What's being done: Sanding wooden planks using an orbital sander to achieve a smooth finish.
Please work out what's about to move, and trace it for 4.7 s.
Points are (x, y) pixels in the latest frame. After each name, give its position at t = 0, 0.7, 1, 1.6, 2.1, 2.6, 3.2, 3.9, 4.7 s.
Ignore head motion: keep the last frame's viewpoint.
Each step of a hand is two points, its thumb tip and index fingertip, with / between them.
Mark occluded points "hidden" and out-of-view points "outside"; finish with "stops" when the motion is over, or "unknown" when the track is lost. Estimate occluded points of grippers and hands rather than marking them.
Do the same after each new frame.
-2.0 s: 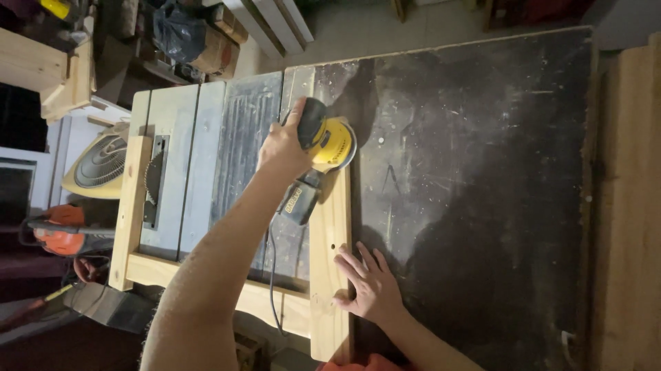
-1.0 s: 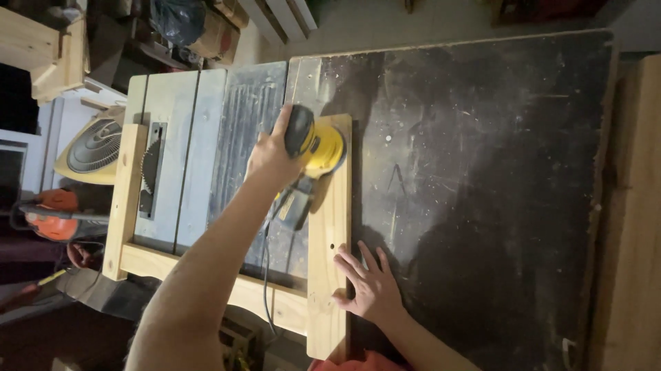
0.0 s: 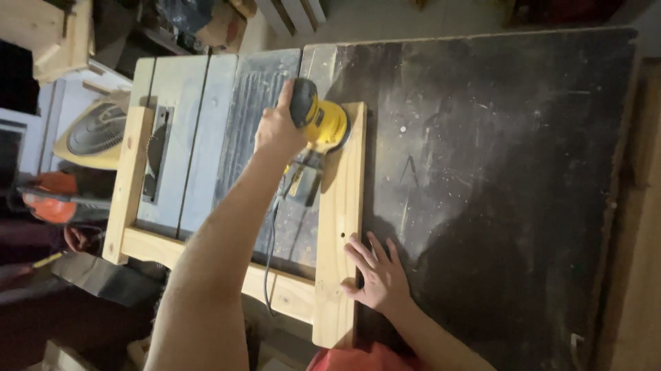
yellow and black orbital sander: (318, 122) (316, 168) (320, 132) (315, 183) (328, 148) (331, 130) (316, 209) (261, 171) (202, 272)
left hand: (304, 137)/(288, 78) (302, 186)/(287, 130) (310, 141)/(292, 92) (300, 200)/(288, 148) (320, 162)/(303, 109) (316, 144)/(305, 86) (303, 231)/(290, 178) (254, 190)/(231, 144) (204, 296)/(168, 272)
right hand: (345, 281)/(346, 248) (344, 284)/(347, 247) (344, 282)/(348, 245) (344, 283)/(347, 247) (342, 286)/(345, 249) (340, 283)/(347, 250) (341, 288)/(348, 249) (327, 217)/(339, 176) (326, 204)/(338, 158)

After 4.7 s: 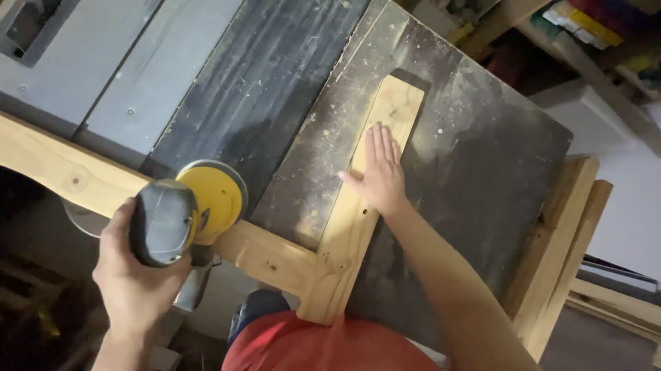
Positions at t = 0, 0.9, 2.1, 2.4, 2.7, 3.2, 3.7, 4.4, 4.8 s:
yellow and black orbital sander: (190, 214) (380, 126) (378, 116) (374, 116) (376, 119) (386, 113) (383, 120) (384, 114) (390, 102)
left hand: (186, 249)/(128, 201) (361, 137)/(391, 85) (353, 121)/(387, 67) (350, 119)/(386, 70) (353, 120)/(389, 70) (365, 111)/(397, 64) (356, 121)/(398, 70) (361, 116)/(400, 66) (372, 101)/(406, 55)
right hand: (339, 172)/(370, 130) (327, 264)/(348, 219) (329, 258)/(345, 219) (327, 257)/(343, 218) (327, 256)/(343, 219) (334, 255)/(349, 219) (325, 257)/(342, 217) (322, 256)/(341, 215) (331, 252)/(347, 216)

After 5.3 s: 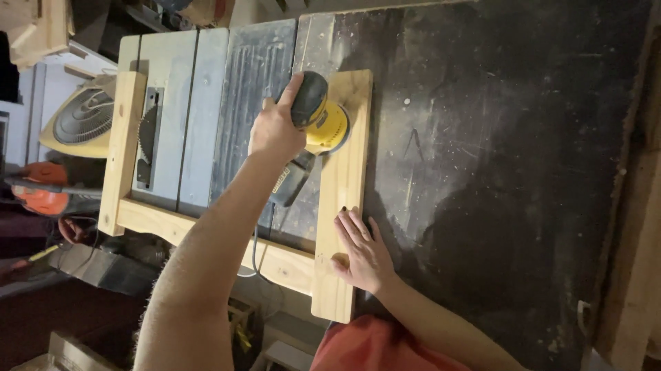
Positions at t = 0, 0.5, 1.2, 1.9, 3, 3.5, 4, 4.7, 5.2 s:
yellow and black orbital sander: (317, 117) (316, 113) (335, 93) (337, 86) (347, 82) (337, 97) (337, 111) (312, 115) (315, 118)
left hand: (298, 130)/(298, 73) (295, 127)/(299, 70) (307, 107)/(314, 48) (314, 97)/(318, 35) (320, 97)/(324, 34) (312, 110)/(316, 53) (314, 122)/(315, 68) (297, 129)/(284, 75) (296, 134)/(289, 79)

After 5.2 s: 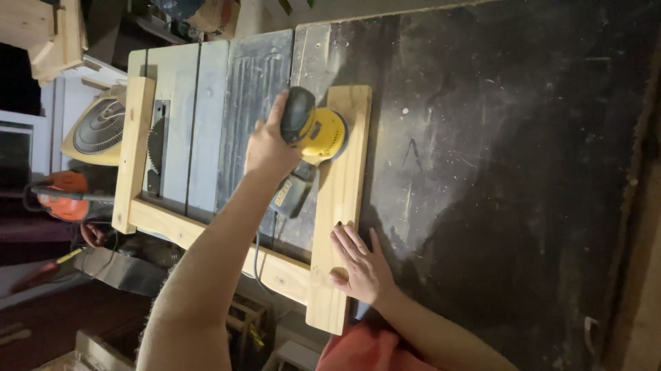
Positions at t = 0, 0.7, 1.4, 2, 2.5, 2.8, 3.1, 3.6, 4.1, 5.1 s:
yellow and black orbital sander: (312, 129) (331, 132) (343, 107) (350, 105) (332, 132) (329, 106) (314, 150) (312, 106) (307, 162) (322, 102)
left hand: (293, 145)/(285, 92) (314, 144)/(304, 92) (317, 122)/(320, 65) (324, 120)/(328, 61) (309, 146)/(308, 93) (311, 121)/(300, 64) (301, 169)/(285, 116) (302, 120)/(282, 70) (295, 180)/(278, 130) (309, 114)/(292, 61)

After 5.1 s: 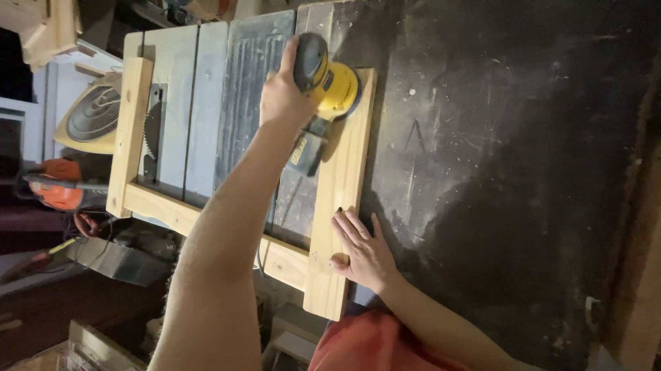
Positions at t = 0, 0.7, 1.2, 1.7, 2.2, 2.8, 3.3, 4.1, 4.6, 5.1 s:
yellow and black orbital sander: (324, 81) (314, 165) (318, 135) (333, 81) (326, 140) (341, 168) (348, 87) (328, 153) (356, 96) (342, 71)
left hand: (311, 94)/(294, 38) (309, 186)/(284, 135) (319, 149)/(288, 99) (325, 90)/(306, 37) (321, 155)/(310, 102) (346, 179)/(331, 128) (348, 76)/(331, 49) (331, 168)/(322, 119) (360, 96)/(350, 45) (339, 70)/(323, 26)
right hand: (333, 255)/(332, 220) (332, 257)/(333, 223) (337, 276)/(334, 239) (336, 275)/(335, 241) (334, 272)/(338, 241) (328, 314)/(322, 279) (333, 308)/(324, 277) stops

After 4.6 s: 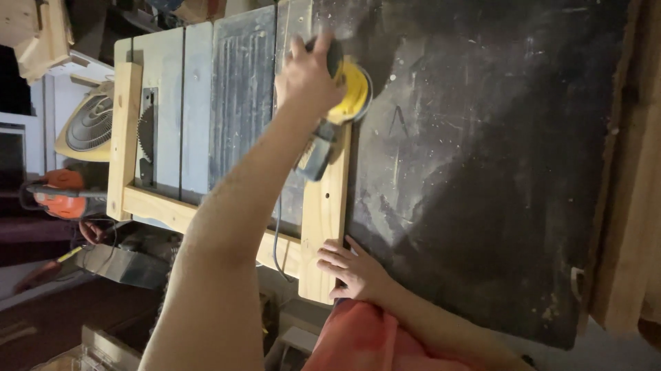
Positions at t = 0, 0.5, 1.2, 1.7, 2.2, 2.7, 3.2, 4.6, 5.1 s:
yellow and black orbital sander: (338, 82) (325, 60) (330, 135) (328, 59) (307, 80) (315, 91) (317, 48) (324, 46) (309, 138)
left hand: (341, 82)/(328, 32) (321, 59)/(302, 16) (336, 147)/(329, 95) (324, 56)/outside (305, 90)/(295, 35) (314, 94)/(305, 47) (317, 41)/(293, 23) (326, 38)/(308, 18) (307, 153)/(310, 111)
right hand: (331, 296)/(320, 265) (329, 295)/(321, 261) (326, 295)/(316, 258) (328, 289)/(323, 262) (332, 281)/(324, 258) (334, 281)/(324, 259) (329, 279)/(324, 257) (329, 275)/(317, 242) (328, 274)/(320, 240)

